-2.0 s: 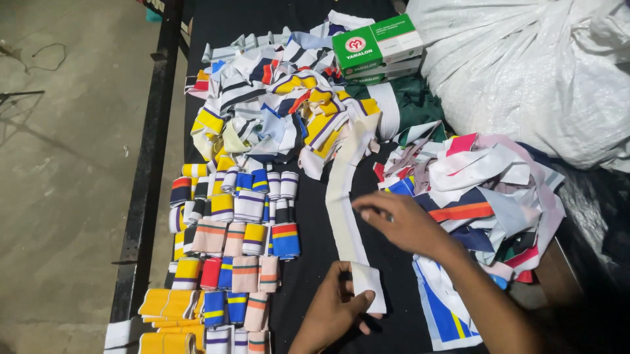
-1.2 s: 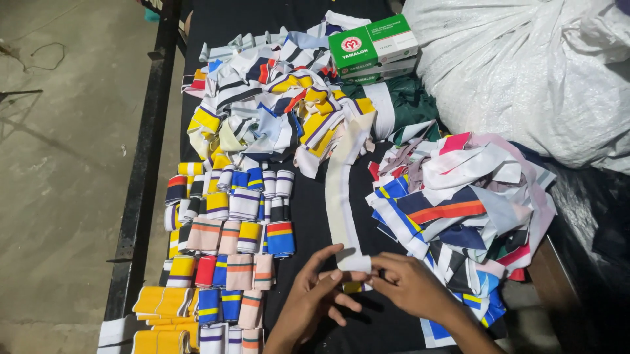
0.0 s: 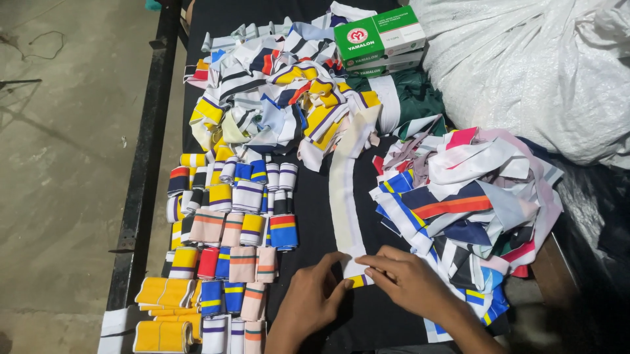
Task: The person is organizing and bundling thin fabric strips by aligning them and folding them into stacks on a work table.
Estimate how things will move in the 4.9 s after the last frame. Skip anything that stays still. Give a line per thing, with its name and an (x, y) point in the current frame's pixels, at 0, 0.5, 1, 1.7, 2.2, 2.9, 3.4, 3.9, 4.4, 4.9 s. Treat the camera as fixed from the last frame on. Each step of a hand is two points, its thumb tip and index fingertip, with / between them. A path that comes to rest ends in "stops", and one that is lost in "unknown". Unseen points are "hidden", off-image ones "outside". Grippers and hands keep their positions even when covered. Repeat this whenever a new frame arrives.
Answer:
yellow and white fabric strip with purple stripe: (343, 205) (345, 207) (353, 215) (354, 212) (359, 211) (358, 205) (359, 203) (358, 202) (356, 201) (359, 207)
left hand: (349, 283)/(348, 260) (353, 291)/(353, 283) (355, 301)/(356, 300) (347, 269)/(349, 260) (341, 269)/(347, 260) (348, 266)/(347, 256) (349, 270)/(348, 261) (344, 263)/(343, 252) (347, 268)/(346, 262) (351, 277)/(353, 257)
right hand: (370, 273)/(355, 260) (370, 289)/(367, 288) (376, 299)/(375, 300) (371, 294)/(368, 278) (374, 280)/(369, 276) (370, 262)/(370, 257) (375, 248)/(369, 235) (379, 247)/(378, 236) (375, 273)/(376, 263) (373, 278)/(371, 276)

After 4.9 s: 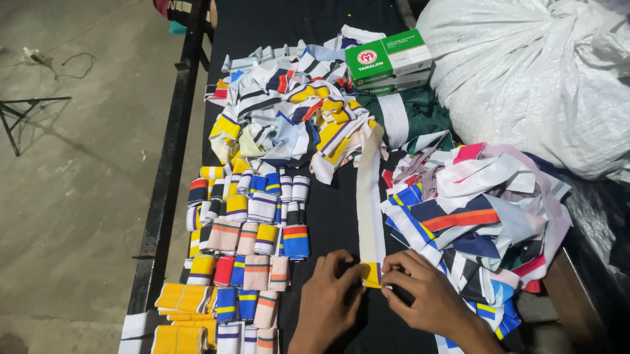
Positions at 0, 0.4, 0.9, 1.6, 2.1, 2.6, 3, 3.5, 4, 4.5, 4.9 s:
left hand: (362, 287)/(364, 267) (365, 281)/(366, 271) (366, 277)/(363, 257) (356, 281)/(366, 260) (365, 278)/(366, 269) (358, 271)/(355, 249) (359, 271)/(359, 254) (356, 270)/(361, 257) (354, 277)/(362, 266) (352, 272)/(357, 255) (352, 272)/(358, 256)
right hand: (384, 288)/(382, 286) (388, 279)/(382, 273) (385, 266)/(382, 254) (381, 282)/(376, 276) (382, 274)/(379, 266) (390, 261)/(386, 239) (393, 263)/(385, 245) (383, 278)/(378, 269) (381, 286)/(379, 283) (388, 258)/(380, 242) (381, 276)/(378, 268)

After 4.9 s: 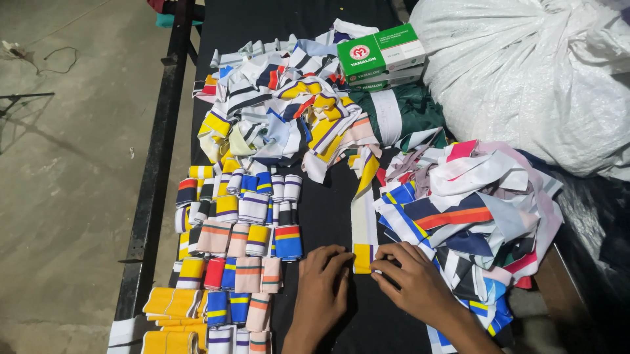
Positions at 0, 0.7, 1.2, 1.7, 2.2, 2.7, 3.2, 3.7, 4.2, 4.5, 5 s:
left hand: (345, 271)/(351, 255) (340, 271)/(345, 245) (343, 271)/(349, 253) (339, 276)/(352, 255) (341, 272)/(350, 251) (345, 272)/(349, 249) (343, 271)/(349, 250) (359, 274)/(361, 262) stops
right hand: (375, 274)/(371, 266) (371, 260)/(370, 255) (379, 268)/(373, 256) (377, 295)/(370, 290) (378, 257)/(370, 243) (385, 259)/(375, 240) (388, 260)/(376, 242) (385, 235)/(369, 224) (368, 201)/(343, 180) (372, 183)/(351, 152) (374, 140)/(373, 144)

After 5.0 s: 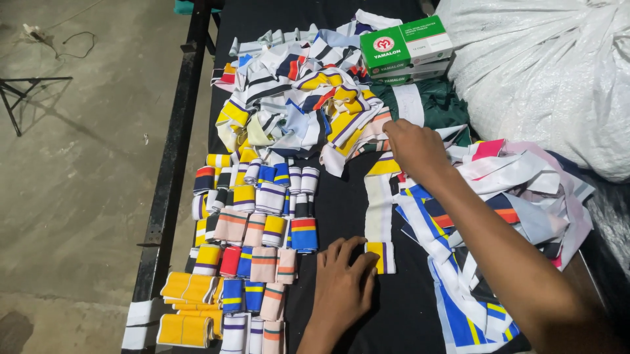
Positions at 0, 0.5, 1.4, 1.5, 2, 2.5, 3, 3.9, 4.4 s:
left hand: (372, 269)/(374, 258) (372, 270)/(374, 257) (375, 274)/(375, 258) (372, 276)/(374, 258) (372, 279)/(375, 262) (369, 276)/(366, 250) (367, 272)/(366, 264) (373, 286)/(380, 272) (366, 264)/(357, 236)
right hand: (392, 135)/(391, 139) (400, 140)/(395, 135) (389, 208)/(376, 204) (388, 260)/(376, 245) (389, 275)/(384, 269) (390, 262)/(384, 248) (399, 278)/(385, 259) (392, 286)/(385, 272) (393, 266)/(389, 244)

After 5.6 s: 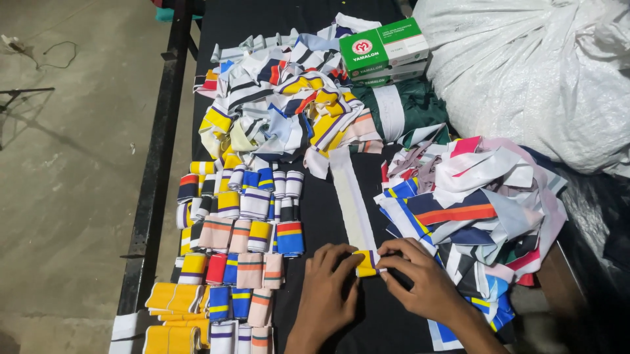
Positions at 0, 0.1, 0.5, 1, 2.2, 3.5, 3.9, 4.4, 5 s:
left hand: (356, 281)/(361, 256) (359, 276)/(362, 260) (356, 267)/(355, 251) (354, 267)/(351, 247) (351, 265)/(352, 249) (348, 267)/(352, 255) (348, 268)/(352, 257) (351, 265)/(350, 254) (346, 266)/(349, 247)
right hand: (383, 272)/(376, 267) (384, 272)/(378, 268) (383, 259)/(373, 245) (387, 257)/(377, 238) (375, 257)/(367, 241) (383, 265)/(376, 252) (381, 272)/(373, 255) (377, 278)/(372, 271) (378, 260)/(373, 238)

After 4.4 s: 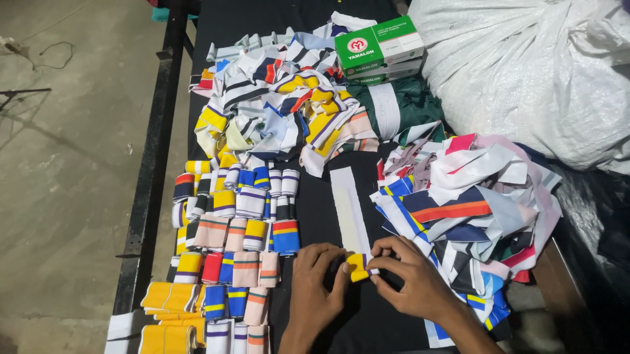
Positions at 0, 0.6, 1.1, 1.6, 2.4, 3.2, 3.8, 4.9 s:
yellow and white fabric strip with purple stripe: (351, 226) (350, 216) (351, 219) (351, 227) (351, 232) (350, 232) (353, 242) (352, 240)
left hand: (346, 264)/(346, 253) (342, 264)/(344, 245) (341, 265)/(346, 250) (353, 275)/(353, 258) (335, 269)/(336, 243) (335, 268)/(342, 256) (338, 266)/(344, 254) (334, 262)/(335, 244)
right hand: (372, 277)/(367, 270) (374, 258)/(369, 237) (373, 263)/(367, 248) (374, 267)/(369, 258) (376, 256)/(369, 238) (373, 273)/(363, 250) (372, 262)/(369, 254) (373, 256)/(365, 228)

